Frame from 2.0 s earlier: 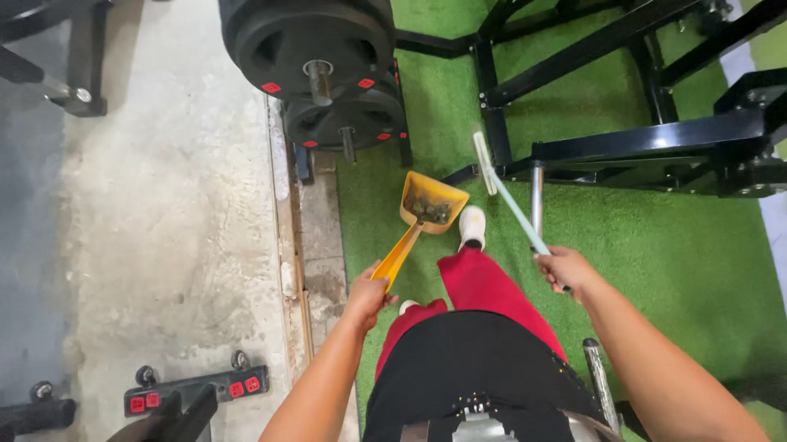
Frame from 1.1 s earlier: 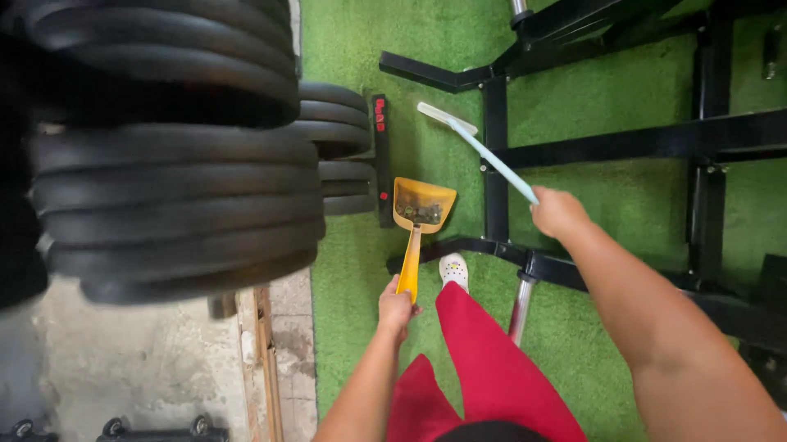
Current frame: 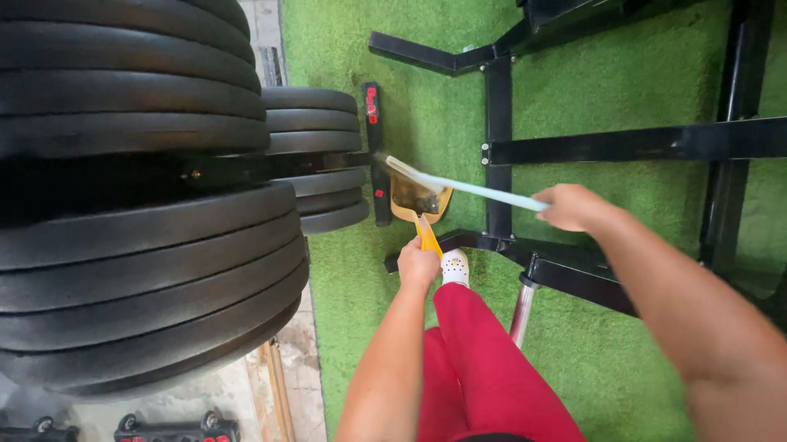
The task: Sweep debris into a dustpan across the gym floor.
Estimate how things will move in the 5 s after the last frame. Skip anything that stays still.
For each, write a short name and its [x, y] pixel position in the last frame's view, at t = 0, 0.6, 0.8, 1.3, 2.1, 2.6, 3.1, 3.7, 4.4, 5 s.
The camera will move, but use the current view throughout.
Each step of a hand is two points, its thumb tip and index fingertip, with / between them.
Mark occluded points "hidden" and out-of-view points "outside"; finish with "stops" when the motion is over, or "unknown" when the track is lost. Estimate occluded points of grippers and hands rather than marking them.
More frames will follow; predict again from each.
yellow long-handled dustpan: [419, 206] [419, 217] [419, 214] [419, 216] [420, 223] [419, 218] [421, 221] [451, 129] outside outside
pale blue-green broom: [464, 187] [451, 209] [484, 163] [469, 189] [471, 167] [479, 166] [462, 222] [579, 82] outside outside
left hand: [431, 253]/[427, 237] [427, 263]/[418, 246] [431, 268]/[423, 250] [426, 271]/[422, 252] [421, 283]/[416, 261] [428, 272]/[416, 253] [415, 278]/[405, 254] [392, 230]/[383, 196] outside outside
right hand: [539, 218]/[534, 199] [522, 257]/[513, 237] [550, 227]/[550, 202] [544, 245]/[541, 221] [525, 229]/[527, 206] [546, 235]/[547, 209] [537, 289]/[532, 268] [625, 232]/[633, 193] outside outside

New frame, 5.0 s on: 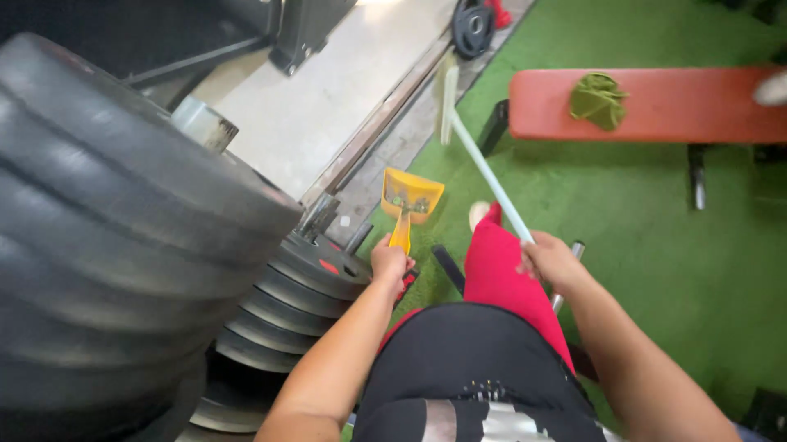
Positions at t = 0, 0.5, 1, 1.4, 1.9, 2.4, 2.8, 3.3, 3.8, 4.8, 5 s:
yellow long-handled dustpan: [408, 206] [401, 164] [399, 180] [387, 191] [385, 184] [387, 183] [389, 187] [390, 181] [397, 180] [385, 106] [384, 101]
pale blue-green broom: [476, 156] [453, 89] [386, 137] [361, 186] [377, 159] [377, 161] [364, 178] [400, 128] [421, 117] [475, 27] [453, 68]
left hand: [397, 252]/[391, 233] [402, 217]/[389, 207] [418, 234]/[407, 225] [413, 245]/[402, 238] [407, 233]/[401, 227] [407, 229]/[399, 225] [418, 231]/[407, 227] [415, 226]/[404, 221] [408, 234]/[399, 227] [376, 134]/[372, 131] [381, 123]/[376, 121]
right hand: [524, 244]/[516, 246] [521, 114]/[523, 119] [454, 119]/[458, 124] [401, 174]/[416, 167] [421, 153]/[421, 159] [425, 154]/[422, 157] [407, 178]/[408, 184] [454, 134]/[450, 138] [467, 112]/[471, 116] [510, 43]/[518, 39] [492, 93]/[493, 89]

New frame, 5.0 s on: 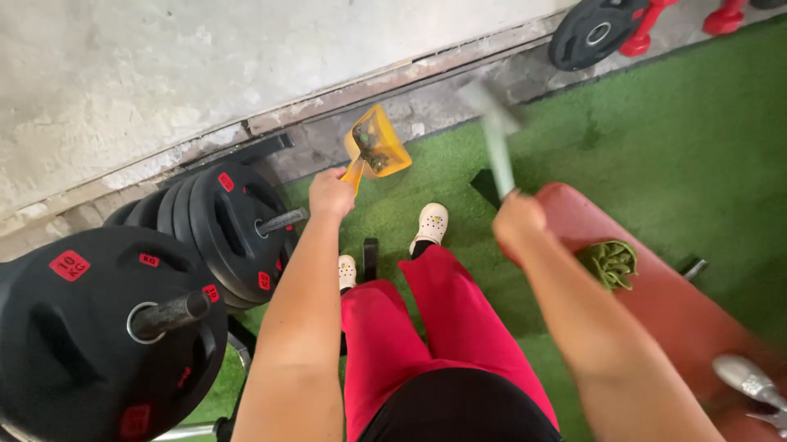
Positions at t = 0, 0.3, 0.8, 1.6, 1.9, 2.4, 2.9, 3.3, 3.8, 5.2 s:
yellow long-handled dustpan: [373, 147] [372, 152] [361, 151] [305, 162] [299, 171] [290, 161] [282, 164] [285, 161] [290, 162] [480, 101]
pale blue-green broom: [496, 140] [475, 163] [446, 165] [509, 119] [337, 186] [484, 135] [318, 178] [463, 135] [350, 172] [588, 113]
left hand: [346, 184]/[347, 166] [361, 167]/[357, 173] [349, 180]/[349, 172] [264, 207]/[266, 189] [291, 182]/[298, 182] [255, 209]/[256, 190] [261, 193]/[262, 178] [255, 199]/[257, 183] [258, 213]/[263, 192] [469, 146]/[466, 128]
right hand: [505, 214]/[513, 204] [545, 250]/[541, 238] [472, 240]/[478, 226] [496, 185]/[508, 182] [384, 252]/[388, 241] [547, 214]/[548, 196] [363, 233]/[372, 227] [516, 215]/[519, 204] [418, 238]/[414, 229] [604, 198]/[605, 189]

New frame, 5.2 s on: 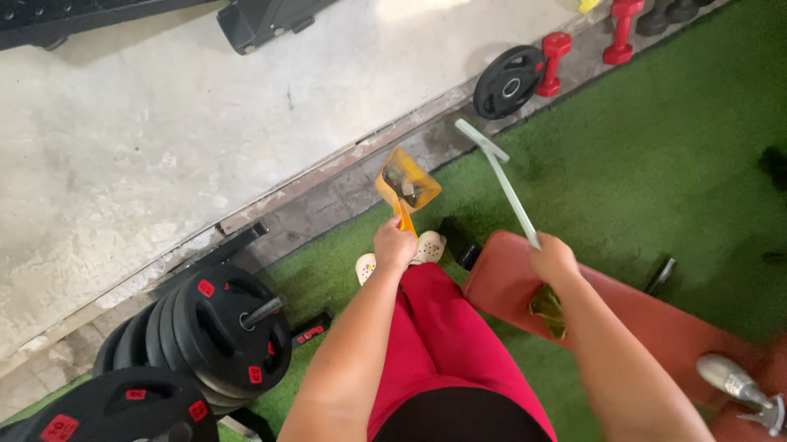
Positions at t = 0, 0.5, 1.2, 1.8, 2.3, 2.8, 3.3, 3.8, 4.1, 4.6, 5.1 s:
yellow long-handled dustpan: [405, 190] [397, 205] [313, 147] [197, 26] [224, 29] [206, 27] [176, 110] [98, 150] [114, 149] [78, 164] [68, 166]
pale blue-green broom: [502, 178] [469, 220] outside [384, 12] outside [420, 3] outside [274, 76] [237, 84] [186, 138] [376, 48]
left hand: [403, 230]/[399, 214] [381, 271]/[378, 244] [233, 248]/[242, 210] [163, 88]/[173, 65] [187, 22]/[202, 19] [176, 108]/[180, 82] [114, 212]/[119, 187] [74, 167]/[81, 170] [84, 167]/[93, 171] [42, 157]/[61, 160] [32, 159]/[52, 162]
right hand: [534, 250]/[534, 239] [549, 290]/[542, 265] [605, 84]/[611, 62] [412, 100]/[422, 86] [539, 63]/[549, 39] [475, 70]/[480, 64] outside [348, 129]/[348, 117] [342, 108]/[341, 85] [288, 155]/[288, 134] [431, 85]/[448, 97]

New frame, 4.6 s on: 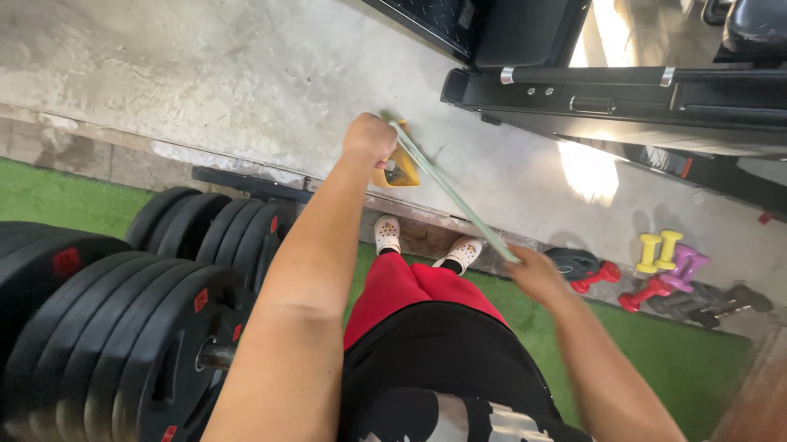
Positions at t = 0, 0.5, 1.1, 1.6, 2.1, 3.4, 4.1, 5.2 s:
yellow long-handled dustpan: [397, 163] [396, 164] [376, 156] [326, 138] [326, 129] [332, 201] [341, 264] [334, 289]
pale blue-green broom: [445, 188] [574, 232] [461, 173] [358, 50] [388, 136] [429, 82] [362, 242] [379, 180]
left hand: [385, 143]/[389, 151] [385, 143]/[388, 151] [324, 167]/[335, 155] [281, 172]/[289, 158] [307, 134]/[313, 126] [322, 323]/[312, 292] [351, 333]/[339, 310] [333, 374]/[321, 350]
right hand: [508, 266]/[509, 248] [588, 283]/[590, 297] [532, 264]/[526, 246] [421, 127]/[414, 102] [441, 205]/[435, 184] [501, 119]/[503, 110] [453, 248]/[449, 236] [491, 213]/[487, 196]

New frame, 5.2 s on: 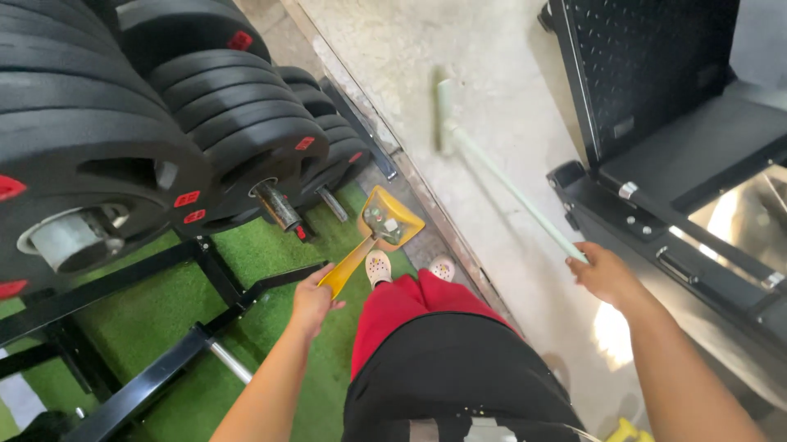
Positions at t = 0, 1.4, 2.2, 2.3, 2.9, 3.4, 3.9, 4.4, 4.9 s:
yellow long-handled dustpan: [384, 227] [367, 67] [365, 81] [373, 107] [374, 168] [367, 189] [359, 167] [354, 159] [362, 165]
pale blue-green broom: [496, 171] outside [406, 58] [408, 41] [427, 121] [477, 103] [498, 103] [434, 128] [490, 109]
left hand: [328, 289]/[333, 264] [349, 135]/[354, 114] [354, 169]/[352, 143] [358, 198]/[357, 175] [365, 241]/[357, 222] [342, 250]/[339, 230] [341, 221]/[344, 202] [338, 190]/[342, 175] [340, 193]/[343, 175]
right hand: [566, 259]/[568, 247] [429, 51]/[429, 41] [484, 77]/[466, 73] [487, 57]/[471, 51] [488, 165]/[484, 156] [556, 171]/[559, 149] [550, 160]/[559, 147] [468, 181]/[469, 170] [537, 190]/[550, 172]

